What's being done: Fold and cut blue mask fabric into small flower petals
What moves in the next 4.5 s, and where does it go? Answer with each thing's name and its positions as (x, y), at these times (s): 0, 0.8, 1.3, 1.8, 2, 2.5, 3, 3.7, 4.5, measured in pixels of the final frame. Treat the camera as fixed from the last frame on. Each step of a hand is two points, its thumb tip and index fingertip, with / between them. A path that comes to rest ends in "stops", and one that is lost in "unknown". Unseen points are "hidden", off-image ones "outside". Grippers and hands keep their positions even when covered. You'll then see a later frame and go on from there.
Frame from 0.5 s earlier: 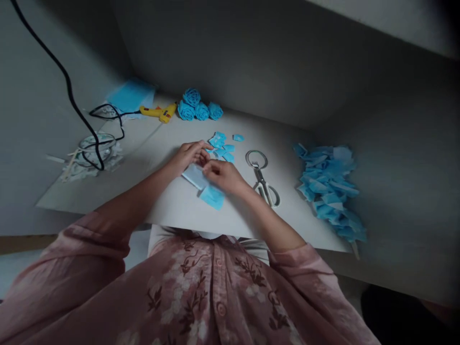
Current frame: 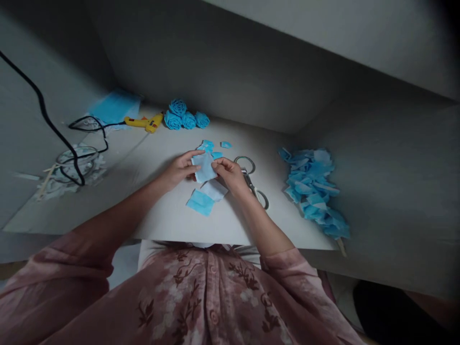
light blue mask fabric piece: (204, 168) (210, 162) (209, 165) (210, 175) (211, 166) (209, 169) (209, 172) (214, 168) (206, 176)
left hand: (203, 168)/(205, 154) (196, 154)/(200, 152) (205, 171)/(199, 173) (204, 173)/(197, 175) (203, 162)/(201, 170) (207, 171)/(199, 170) (205, 171)/(200, 172) (198, 162)/(200, 164) (199, 172)/(198, 171)
right hand: (210, 162)/(211, 166) (218, 162)/(217, 165) (217, 162)/(219, 166) (209, 167)/(208, 170) (211, 166)/(215, 171) (208, 167)/(211, 170) (210, 165)/(214, 175) (217, 161)/(220, 171) (205, 171)/(208, 180)

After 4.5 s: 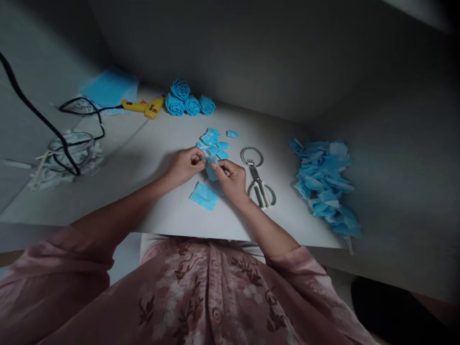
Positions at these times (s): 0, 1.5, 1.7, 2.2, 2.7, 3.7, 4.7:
left hand: (204, 163)/(202, 162) (211, 163)/(206, 163) (208, 163)/(204, 164) (203, 163)/(205, 164) (202, 164)/(203, 165) (212, 164)/(205, 166) (213, 155)/(207, 160)
right hand: (210, 163)/(212, 173) (213, 160)/(213, 167) (213, 163)/(210, 168) (213, 163)/(212, 168) (211, 164)/(209, 169) (218, 157)/(222, 166) (219, 155)/(222, 165)

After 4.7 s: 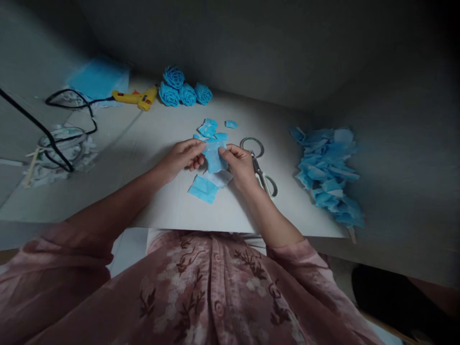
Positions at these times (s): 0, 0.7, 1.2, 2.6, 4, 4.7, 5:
light blue mask fabric piece: (214, 157) (207, 159) (216, 152) (208, 147) (211, 143) (221, 145) (221, 145)
left hand: (210, 146)/(205, 152) (201, 152)/(197, 162) (198, 136)/(200, 146) (205, 149)/(200, 148) (204, 153)/(204, 133) (205, 150)/(204, 153) (206, 155)/(207, 157)
right hand: (217, 146)/(221, 156) (209, 152)/(211, 164) (223, 142)/(224, 156) (215, 148)/(215, 151) (210, 151)/(215, 157) (215, 147)/(215, 151) (214, 149)/(215, 152)

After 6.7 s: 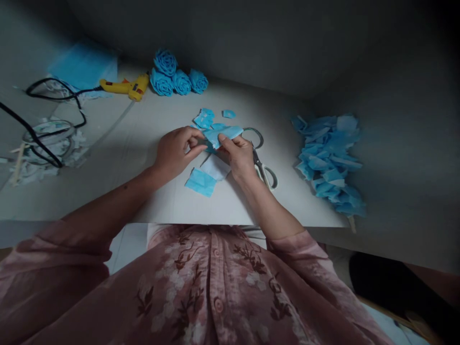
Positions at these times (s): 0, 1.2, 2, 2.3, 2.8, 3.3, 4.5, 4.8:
light blue mask fabric piece: (221, 136) (217, 138) (219, 137) (218, 139) (209, 142) (203, 144) stops
left hand: (202, 145)/(201, 144) (206, 147)/(202, 149) (204, 144)/(202, 148) (204, 146)/(202, 148) (204, 135)/(203, 140) (198, 142)/(199, 123) stops
right hand: (217, 133)/(220, 143) (208, 139)/(210, 146) (213, 135)/(216, 142) (211, 137)/(213, 143) (199, 151)/(209, 158) (200, 151)/(205, 158) (210, 139)/(211, 149) (207, 143)/(211, 148)

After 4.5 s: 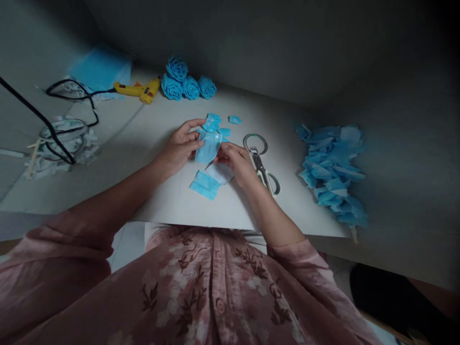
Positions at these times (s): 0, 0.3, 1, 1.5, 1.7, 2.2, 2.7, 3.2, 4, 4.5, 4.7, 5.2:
light blue mask fabric piece: (208, 147) (211, 146) (209, 147) (217, 145) (219, 145) (211, 143) (213, 142) (213, 145) (213, 144) (213, 144) (211, 145) (214, 149)
left hand: (206, 143)/(205, 123) (208, 145)/(206, 124) (206, 143)/(204, 124) (204, 138)/(194, 113) (201, 132)/(201, 125) (210, 147)/(211, 124) (204, 142)/(209, 121) (206, 136)/(211, 124) (210, 135)/(211, 127) (215, 151)/(211, 126) (214, 149)/(209, 127) (218, 153)/(210, 122)
right hand: (217, 143)/(217, 153) (214, 147)/(217, 152) (215, 147)/(215, 145) (220, 145)/(221, 141) (222, 144)/(222, 140) (225, 138)/(218, 128) (231, 148)/(229, 131) (222, 153)/(222, 152) (224, 146)/(227, 149) (223, 147)/(227, 151) (223, 147)/(226, 143) (218, 154)/(219, 132)

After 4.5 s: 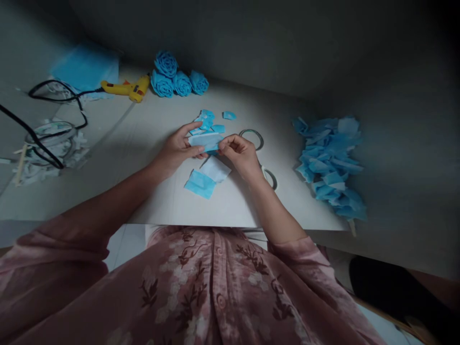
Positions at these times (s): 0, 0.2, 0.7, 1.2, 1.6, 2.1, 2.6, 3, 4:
left hand: (208, 149)/(204, 124) (207, 147)/(202, 125) (211, 151)/(202, 120) (215, 151)/(213, 155) (206, 142)/(202, 145) (208, 149)/(202, 155) (206, 142)/(204, 146) stops
right hand: (217, 145)/(221, 148) (216, 144)/(219, 140) (210, 152)/(212, 129) (212, 143)/(217, 119) (228, 140)/(231, 116) (211, 157)/(205, 154) (210, 157)/(205, 158) (212, 152)/(210, 152) (209, 155)/(206, 156)

